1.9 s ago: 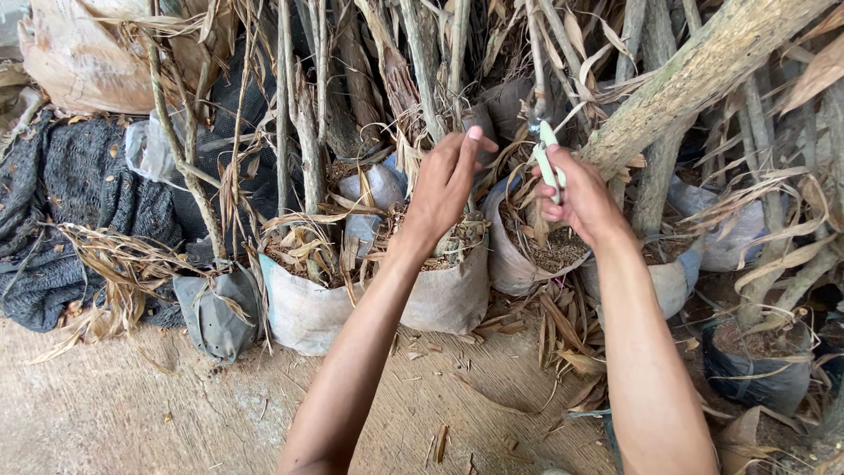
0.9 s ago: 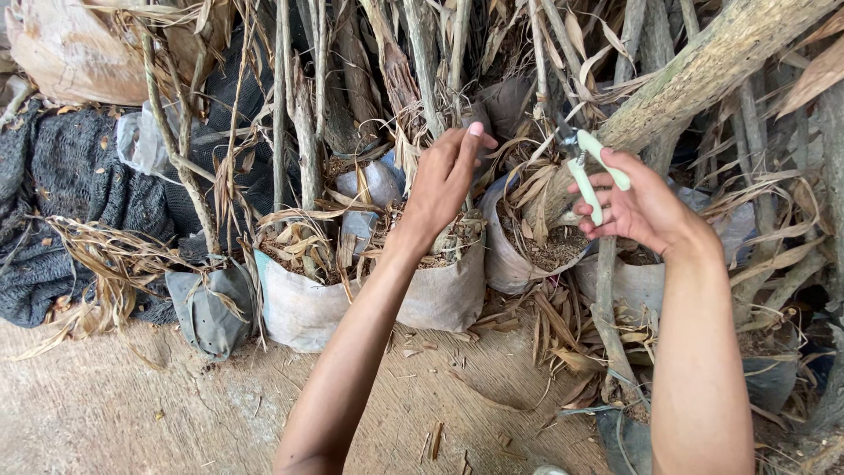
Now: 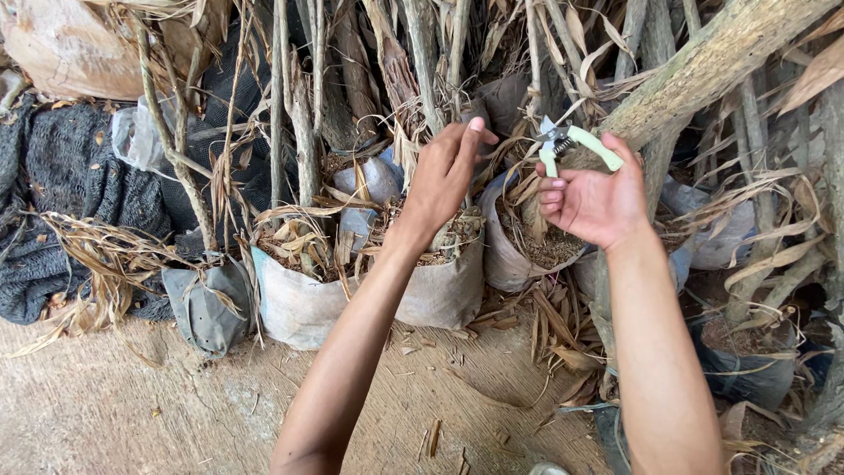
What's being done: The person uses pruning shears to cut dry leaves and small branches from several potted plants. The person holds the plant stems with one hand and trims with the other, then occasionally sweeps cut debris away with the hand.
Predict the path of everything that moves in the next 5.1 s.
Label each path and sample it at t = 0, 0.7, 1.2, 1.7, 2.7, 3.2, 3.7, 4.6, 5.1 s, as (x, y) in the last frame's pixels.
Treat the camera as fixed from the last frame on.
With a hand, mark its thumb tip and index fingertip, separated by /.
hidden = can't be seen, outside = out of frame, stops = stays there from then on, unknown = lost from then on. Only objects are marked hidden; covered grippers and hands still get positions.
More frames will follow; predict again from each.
pale green pruning shears: (561, 145) (547, 146) (536, 171) (561, 152) (551, 152) (541, 146) (541, 146) (558, 178) (561, 176)
right hand: (606, 130)/(542, 169) (575, 147)/(543, 172) (554, 171)/(531, 205) (592, 159)/(554, 169) (581, 144)/(522, 182) (568, 135)/(513, 168) (571, 134)/(515, 165) (579, 170)/(553, 211) (580, 172)/(560, 200)

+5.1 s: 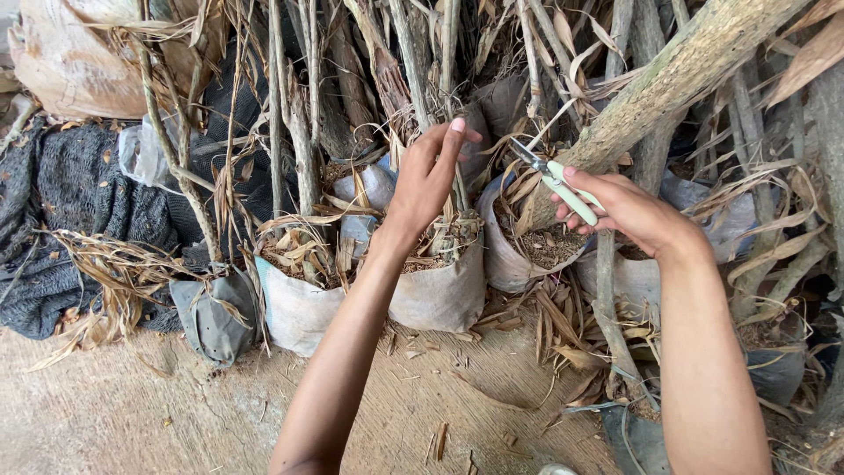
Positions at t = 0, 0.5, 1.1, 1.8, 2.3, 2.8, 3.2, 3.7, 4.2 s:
pale green pruning shears: (553, 177) (574, 177) (563, 211) (571, 145) (624, 80) (682, 34) (616, 48) (519, 32) outside
left hand: (458, 124)/(472, 137) (460, 128)/(476, 143) (470, 136)/(485, 152) (473, 132)/(486, 147) (472, 131)/(481, 141) (368, 95)/(378, 69) (380, 110)/(362, 82) (366, 103)/(378, 80) (383, 98)/(401, 81)
right hand: (570, 172)/(553, 200) (585, 172)/(580, 204) (560, 201)/(573, 227) (604, 136)/(560, 166) (691, 64)/(592, 76) (764, 14)/(611, 70) (658, 42)/(572, 66) (556, 32)/(487, 72) outside

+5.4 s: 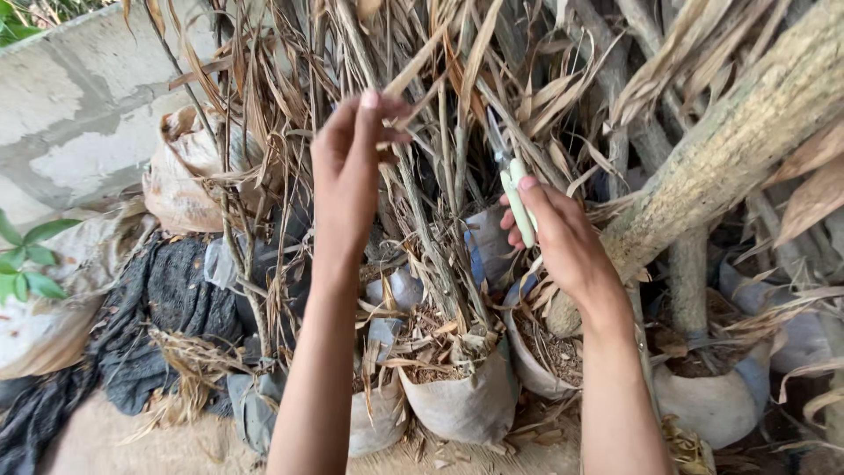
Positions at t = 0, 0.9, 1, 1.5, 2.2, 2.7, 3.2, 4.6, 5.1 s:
pale green pruning shears: (510, 174) (477, 171) (472, 170) (451, 169) (455, 168) (454, 147) (463, 152) (499, 161) (484, 173)
narrow brown dry leaf: hidden (399, 122) (399, 122) (410, 119) (418, 111) (409, 106) (408, 115) hidden hidden
left hand: (363, 101)/(395, 109) (365, 136)/(394, 144) (354, 137)/(385, 142) (375, 139)/(378, 133) (395, 150)/(401, 149) (397, 148)/(390, 138) (396, 151)/(392, 122) (389, 146)/(360, 106) (392, 147)/(366, 100)
right hand: (524, 183)/(500, 209) (478, 163)/(478, 194) (474, 160)/(474, 189) (460, 170)/(453, 190) (464, 172)/(460, 203) (460, 149)/(456, 174) (473, 152)/(468, 187) (511, 163)/(498, 192) (496, 176)/(485, 195)

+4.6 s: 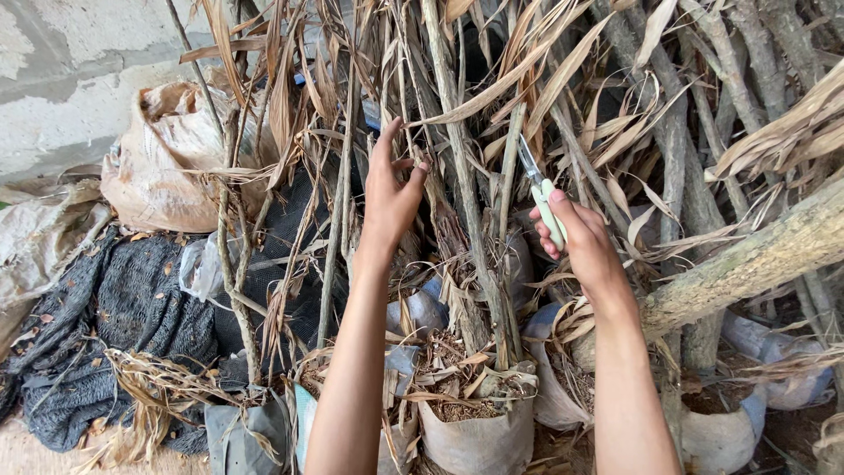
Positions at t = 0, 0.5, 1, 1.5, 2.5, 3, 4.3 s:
pale green pruning shears: (541, 191) (524, 201) (519, 203) (493, 199) (494, 199) (503, 197) (516, 194)
long tan dry leaf: (498, 88) (498, 88) (503, 111) (505, 107) (517, 117) (501, 73) (507, 104)
left hand: (424, 163)/(397, 117) (428, 164)/(406, 112) (444, 164)/(442, 163) (448, 169)/(447, 172) (461, 179)/(462, 180) (452, 185)/(452, 185) (466, 153)/(467, 153)
right hand: (558, 195)/(533, 221) (542, 206)/(518, 222) (536, 208)/(516, 217) (510, 208)/(491, 218) (509, 209)/(489, 214) (520, 208)/(503, 234) (531, 204)/(510, 207)

